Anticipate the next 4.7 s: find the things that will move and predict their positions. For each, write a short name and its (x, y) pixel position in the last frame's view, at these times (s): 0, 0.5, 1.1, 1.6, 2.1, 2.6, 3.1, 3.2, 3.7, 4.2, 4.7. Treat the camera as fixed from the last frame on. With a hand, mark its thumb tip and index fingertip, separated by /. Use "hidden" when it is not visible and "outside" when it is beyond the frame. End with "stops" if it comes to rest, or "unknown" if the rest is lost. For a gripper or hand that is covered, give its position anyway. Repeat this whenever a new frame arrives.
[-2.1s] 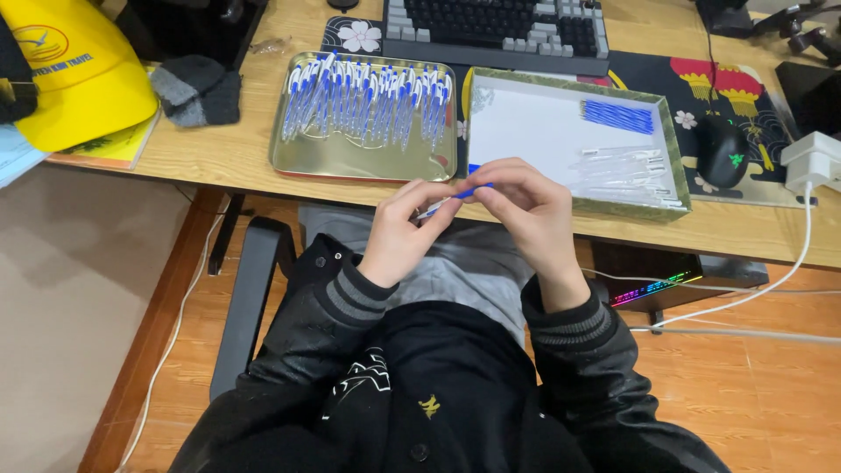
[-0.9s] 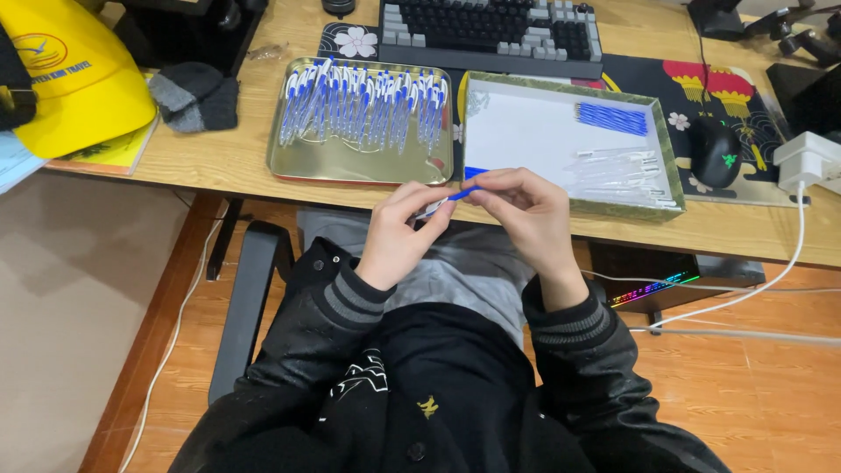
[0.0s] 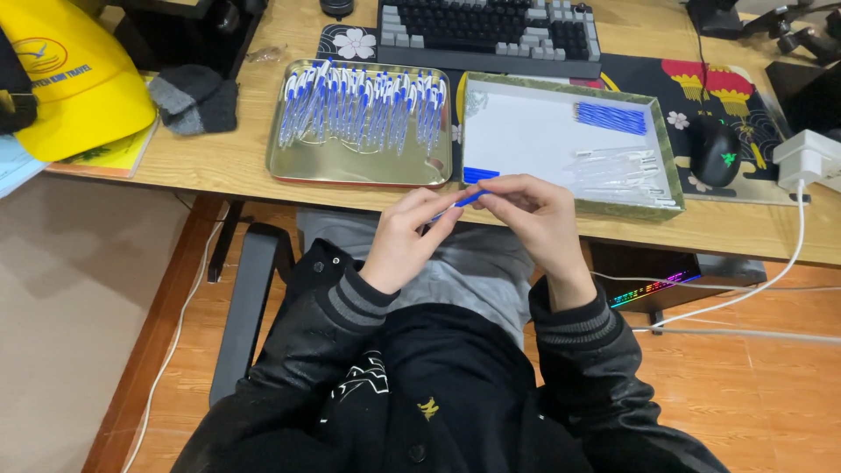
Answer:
clear pen with white clip: (436, 214) (440, 204) (446, 206) (458, 203) (470, 218) (469, 224) (470, 216) (464, 213) (471, 219) (360, 107) hidden
blue pen plunger: (470, 198) (465, 196) (480, 200) (493, 203) (507, 221) (510, 220) (513, 220) (503, 214) (511, 224) hidden hidden
left hand: (456, 209)/(466, 190) (449, 205)/(455, 189) (459, 209)/(463, 190) (457, 209)/(458, 195) (469, 221)/(470, 207) (478, 228)/(476, 214) (472, 221)/(470, 205) (467, 219)/(463, 206) (469, 221)/(468, 208) (367, 126)/(364, 108) (362, 105)/(339, 107)
right hand: (480, 199)/(481, 181) (471, 199)/(468, 186) (463, 205)/(464, 194) (538, 201)/(563, 140) (530, 224)/(564, 143) (512, 229)/(552, 147) (532, 227)/(566, 145) (551, 225)/(581, 145) (535, 227)/(563, 147) (541, 178)/(576, 128) (563, 155)/(560, 150)

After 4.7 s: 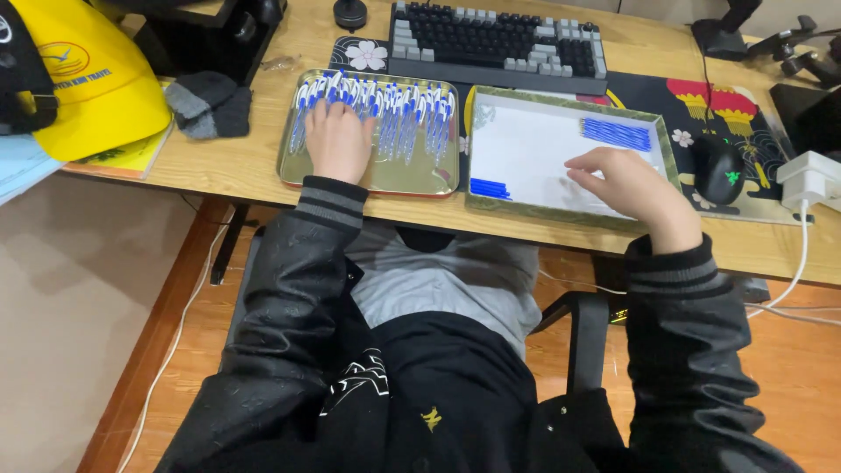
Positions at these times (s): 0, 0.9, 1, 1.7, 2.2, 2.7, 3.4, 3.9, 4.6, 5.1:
clear pen barrel with white clip: hidden (616, 169) (611, 166) (406, 166) (421, 177) (442, 198) (448, 207) (445, 208) (448, 217) (447, 217)
left hand: (372, 117)/(349, 117) (382, 118)/(345, 94) (390, 119)/(355, 93) (436, 174)/(423, 165) (441, 182)/(418, 180) (461, 201)/(439, 199) (465, 211)/(445, 210) (462, 213)/(465, 197) (468, 218)/(473, 208) (469, 218)/(474, 210)
right hand: (568, 172)/(566, 167) (614, 163)/(609, 170) (611, 160)/(608, 165) (582, 124)/(578, 122) (485, 144)/(478, 137) (475, 163)/(473, 148) (478, 161)/(475, 147) (480, 161)/(484, 155) (472, 214)/(473, 203) (560, 158)/(556, 156)

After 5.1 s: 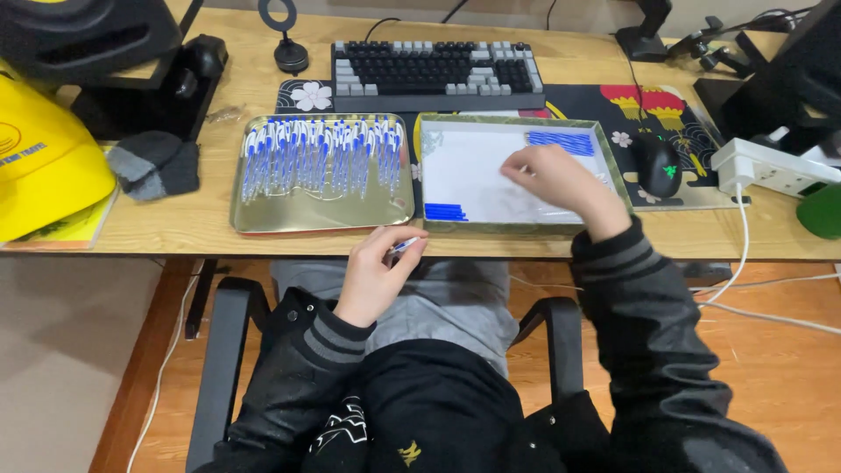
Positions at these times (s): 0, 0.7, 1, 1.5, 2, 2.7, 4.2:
clear pen barrel with white clip: (402, 246) (327, 216) (295, 210) (309, 212) (388, 248) (396, 252) (385, 246)
blue ink refill: hidden hidden hidden (547, 116) (439, 233) (444, 235) hidden
left hand: (423, 244)/(427, 236) (348, 210)/(344, 203) (316, 200)/(312, 194) (331, 205)/(330, 195) (410, 244)/(415, 234) (417, 249)/(420, 240) (406, 243)/(412, 234)
right hand: (505, 173)/(502, 172) (564, 157)/(565, 154) (566, 157)/(566, 157) (555, 128)/(555, 120) (467, 240)/(450, 232) (456, 234)/(444, 223) (634, 179)/(661, 155)

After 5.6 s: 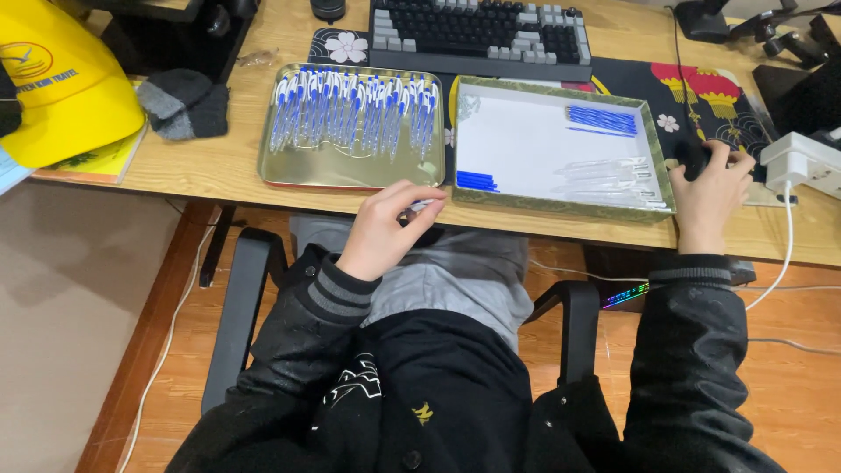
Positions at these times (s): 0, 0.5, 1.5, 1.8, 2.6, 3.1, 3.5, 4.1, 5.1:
right hand: (683, 167)/(706, 148) (682, 169)/(706, 146) (691, 140)/(717, 120) (500, 156)/(491, 155) (682, 159)/(693, 139) (679, 161)/(691, 138) (539, 155)/(528, 151) (462, 167)/(460, 164) (473, 172)/(468, 158)

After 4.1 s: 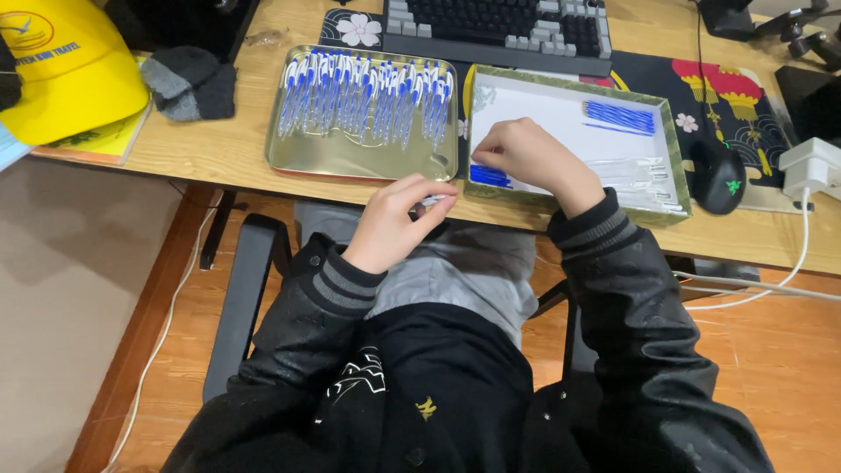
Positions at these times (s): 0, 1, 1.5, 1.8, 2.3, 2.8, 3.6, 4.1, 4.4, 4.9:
clear pen barrel with white clip: (430, 201) (427, 203) (434, 215) (432, 207) (427, 205) (432, 204) (446, 202) (470, 219) (464, 207) (470, 222)
blue pen plunger: hidden (483, 174) (474, 199) (475, 192) (470, 190) (467, 190) (464, 193) (486, 198) (499, 200) (502, 206)
left hand: (450, 201)/(456, 192) (451, 197)/(456, 196) (464, 211)/(467, 206) (458, 203)/(462, 196) (453, 201)/(459, 187) (454, 200)/(462, 185) (453, 206)/(464, 184) (472, 223)/(479, 210) (467, 216)/(480, 195) (473, 222)/(486, 200)
right hand: (475, 161)/(472, 158) (489, 169)/(485, 153) (476, 203)/(472, 186) (474, 196)/(474, 179) (478, 187)/(471, 174) (478, 190)/(480, 177) (468, 199)/(464, 188) (483, 203)/(524, 135) (524, 202)/(565, 135) (506, 216)/(544, 141)

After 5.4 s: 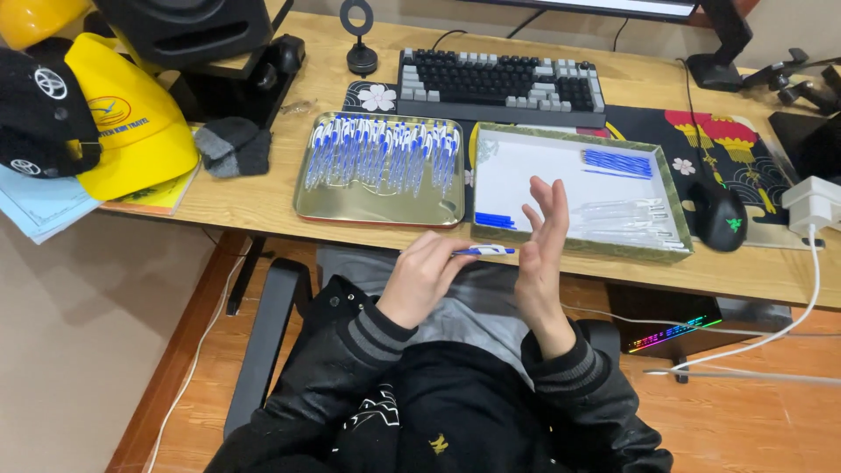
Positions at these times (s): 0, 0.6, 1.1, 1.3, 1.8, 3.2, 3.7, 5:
clear pen barrel with white clip: (470, 251) (468, 247) (458, 235) (339, 146) hidden (336, 132) stops
blue pen plunger: (510, 251) (506, 245) (495, 226) hidden hidden hidden hidden hidden
left hand: (472, 256)/(473, 243) (470, 253)/(470, 244) (451, 238)/(449, 228) (344, 164)/(338, 154) (354, 162)/(340, 160) (384, 171)/(358, 152) (407, 186)/(388, 160) (410, 200)/(405, 173)
right hand: (529, 247)/(560, 181) (528, 251)/(552, 185) (521, 246)/(537, 187) (548, 229)/(570, 180) (597, 209)/(617, 171) (561, 210)/(554, 200) (533, 230)/(531, 223) (615, 205)/(610, 201)

